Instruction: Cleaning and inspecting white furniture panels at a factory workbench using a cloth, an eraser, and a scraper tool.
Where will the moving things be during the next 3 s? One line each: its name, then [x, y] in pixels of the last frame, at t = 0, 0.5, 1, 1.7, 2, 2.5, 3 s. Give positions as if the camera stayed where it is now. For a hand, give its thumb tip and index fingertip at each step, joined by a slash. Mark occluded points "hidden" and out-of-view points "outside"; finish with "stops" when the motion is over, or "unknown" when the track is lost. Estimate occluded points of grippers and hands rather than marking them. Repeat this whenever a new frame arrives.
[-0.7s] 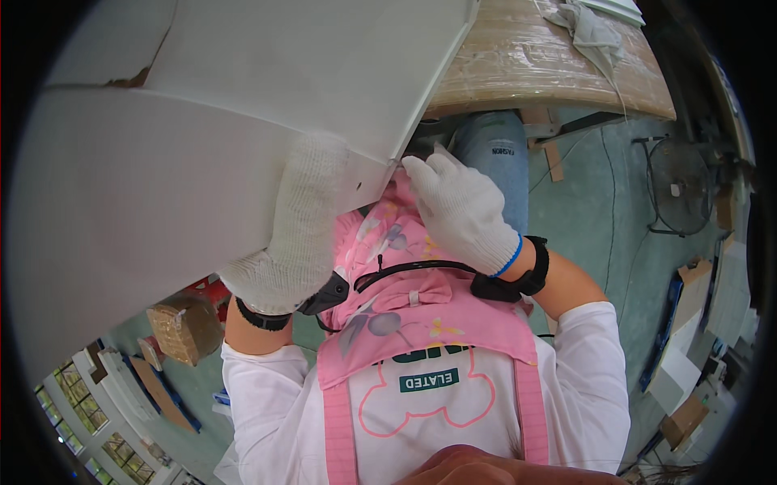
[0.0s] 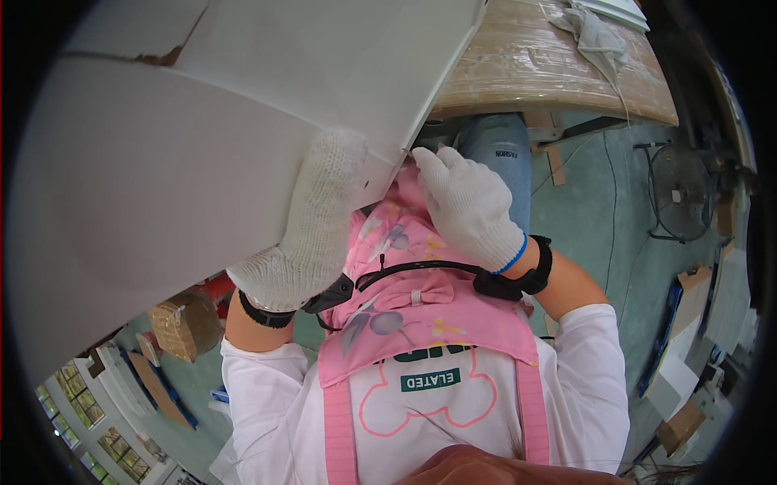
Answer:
white cabinet door panel: [243, 95] [245, 97] [244, 97] [242, 97] [245, 87] [282, 50] [293, 47]
thin metal scraper blade: [422, 152] [425, 159] [425, 154] [426, 159] [427, 162] [426, 95] [406, 99]
right hand: [429, 194]/[425, 169] [429, 196]/[424, 172] [430, 194]/[424, 166] [430, 198]/[425, 171] [429, 192]/[422, 170] [440, 120]/[432, 103] [425, 135]/[408, 101]

